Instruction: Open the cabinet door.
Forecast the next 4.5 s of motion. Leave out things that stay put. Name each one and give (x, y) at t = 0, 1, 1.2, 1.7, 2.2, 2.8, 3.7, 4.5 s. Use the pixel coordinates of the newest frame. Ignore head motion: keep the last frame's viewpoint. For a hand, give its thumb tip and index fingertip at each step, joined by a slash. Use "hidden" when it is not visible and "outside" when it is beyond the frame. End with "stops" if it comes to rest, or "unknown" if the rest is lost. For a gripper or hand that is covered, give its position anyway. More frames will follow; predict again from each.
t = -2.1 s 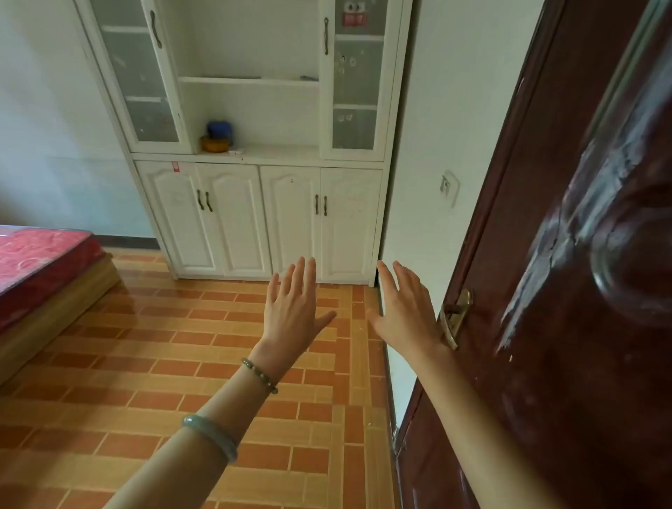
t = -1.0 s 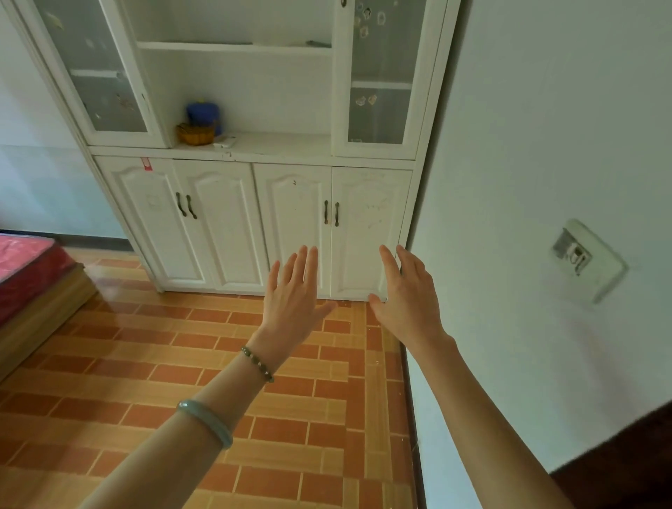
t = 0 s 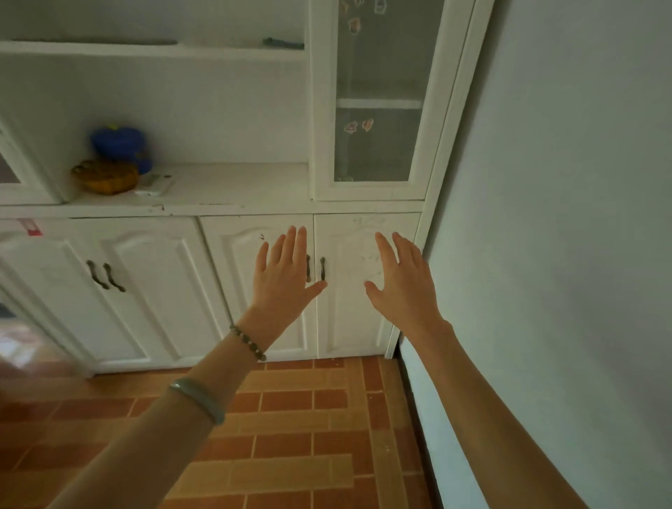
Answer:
white cabinet door with glass pane and stickers: (383, 79) (383, 79) (383, 79) (383, 79) outside outside outside outside
left hand: (325, 278)/(299, 225) (321, 163)/(305, 128) (324, 160)/(307, 127) (318, 91)/(302, 49) (303, 18)/outside (289, 37)/outside (367, 45)/(350, 1) (452, 71)/(444, 29)
right hand: (364, 278)/(380, 232) (337, 166)/(348, 136) (337, 163)/(347, 133) (332, 67)/(338, 30) outside outside outside outside

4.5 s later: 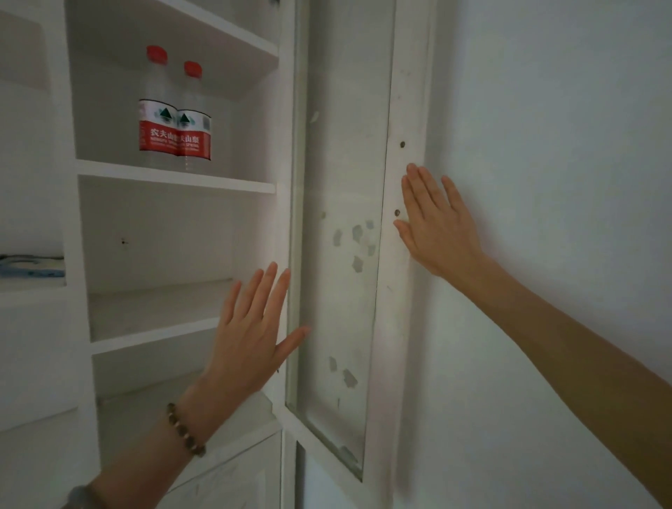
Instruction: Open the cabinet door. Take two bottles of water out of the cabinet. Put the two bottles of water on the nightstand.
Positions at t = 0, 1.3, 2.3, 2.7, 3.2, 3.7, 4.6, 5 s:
white cabinet door with glass pane and stickers: (349, 189) (312, 149) (312, 149) (312, 149) hidden hidden hidden hidden
water bottle with red cap and label: (158, 109) (158, 109) (156, 112) (146, 91) outside hidden hidden hidden
water bottle with red cap and label: (194, 119) (194, 119) (193, 121) (202, 108) (113, 118) outside hidden hidden
left hand: (306, 322)/(282, 274) (181, 172)/(153, 124) (174, 135)/(147, 128) (168, 119)/(144, 111) (20, 135)/outside unknown
right hand: (400, 216)/(413, 178) (211, 161)/(233, 134) (179, 135)/(196, 134) (185, 122)/(200, 122) (102, 142)/(113, 130) outside unknown

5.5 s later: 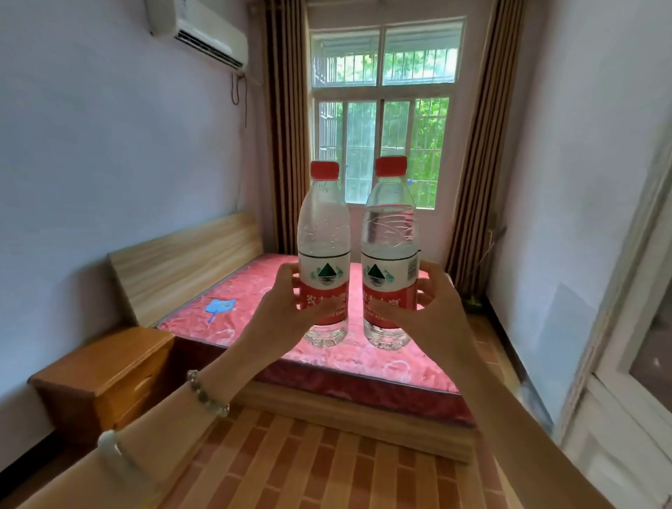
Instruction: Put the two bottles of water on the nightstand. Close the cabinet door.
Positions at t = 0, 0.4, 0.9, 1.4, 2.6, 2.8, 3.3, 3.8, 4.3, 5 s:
water bottle with red cap and label: (323, 257) (281, 256) (224, 229) (185, 220) (83, 269) (84, 294) (92, 339) (96, 345) stops
water bottle with red cap and label: (390, 255) (325, 246) (258, 224) (211, 221) (109, 265) (108, 290) (112, 335) (116, 341) stops
left hand: (343, 299)/(314, 266) (295, 281)/(274, 263) (238, 247)/(217, 236) (199, 231)/(181, 224) (99, 269)/(80, 272) (100, 292)/(83, 294) (107, 336)/(90, 338) (109, 342)/(91, 344) (101, 317)/(77, 318) (67, 276)/(34, 266)
right hand: (369, 305)/(402, 262) (312, 275)/(331, 248) (250, 244)/(262, 224) (210, 236)/(216, 219) (106, 266)/(108, 256) (105, 289)/(107, 280) (111, 334)/(110, 325) (113, 340)/(114, 332) (108, 309)/(105, 300) (71, 271)/(52, 255)

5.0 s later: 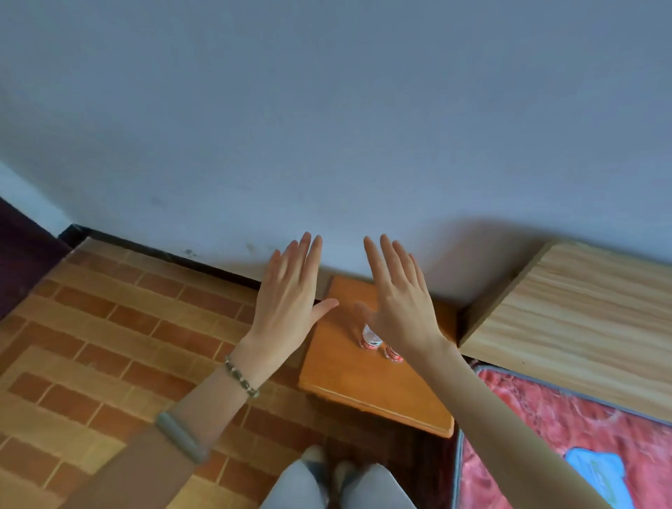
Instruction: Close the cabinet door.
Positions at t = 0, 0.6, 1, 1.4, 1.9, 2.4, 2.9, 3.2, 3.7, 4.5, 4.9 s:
left hand: (336, 302)/(313, 239) (194, 409)/(91, 377) outside unknown
right hand: (356, 298)/(367, 237) (185, 411)/(149, 332) outside unknown

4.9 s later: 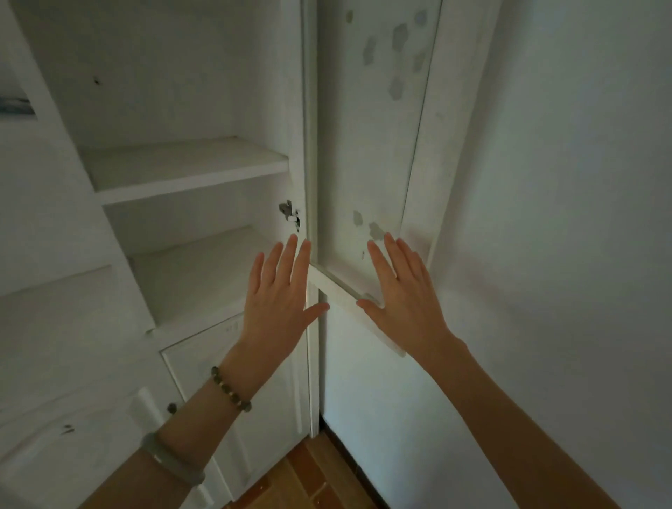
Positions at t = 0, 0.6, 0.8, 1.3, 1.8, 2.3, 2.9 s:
white cabinet door with glass pane and stickers: (376, 121) (376, 83) (371, 91) (269, 93) (205, 83) (202, 84) (207, 91)
left hand: (328, 308)/(299, 247) (322, 282)/(293, 223) (302, 283)/(269, 227) (195, 312)/(135, 267) (101, 310)/(29, 276) (93, 273)/(35, 241) (96, 267)/(42, 236)
right hand: (360, 302)/(374, 246) (392, 233)/(453, 174) (377, 241)/(439, 181) (239, 289)/(259, 214) (130, 263)/(127, 198) (144, 253)/(108, 185) (137, 242)/(104, 181)

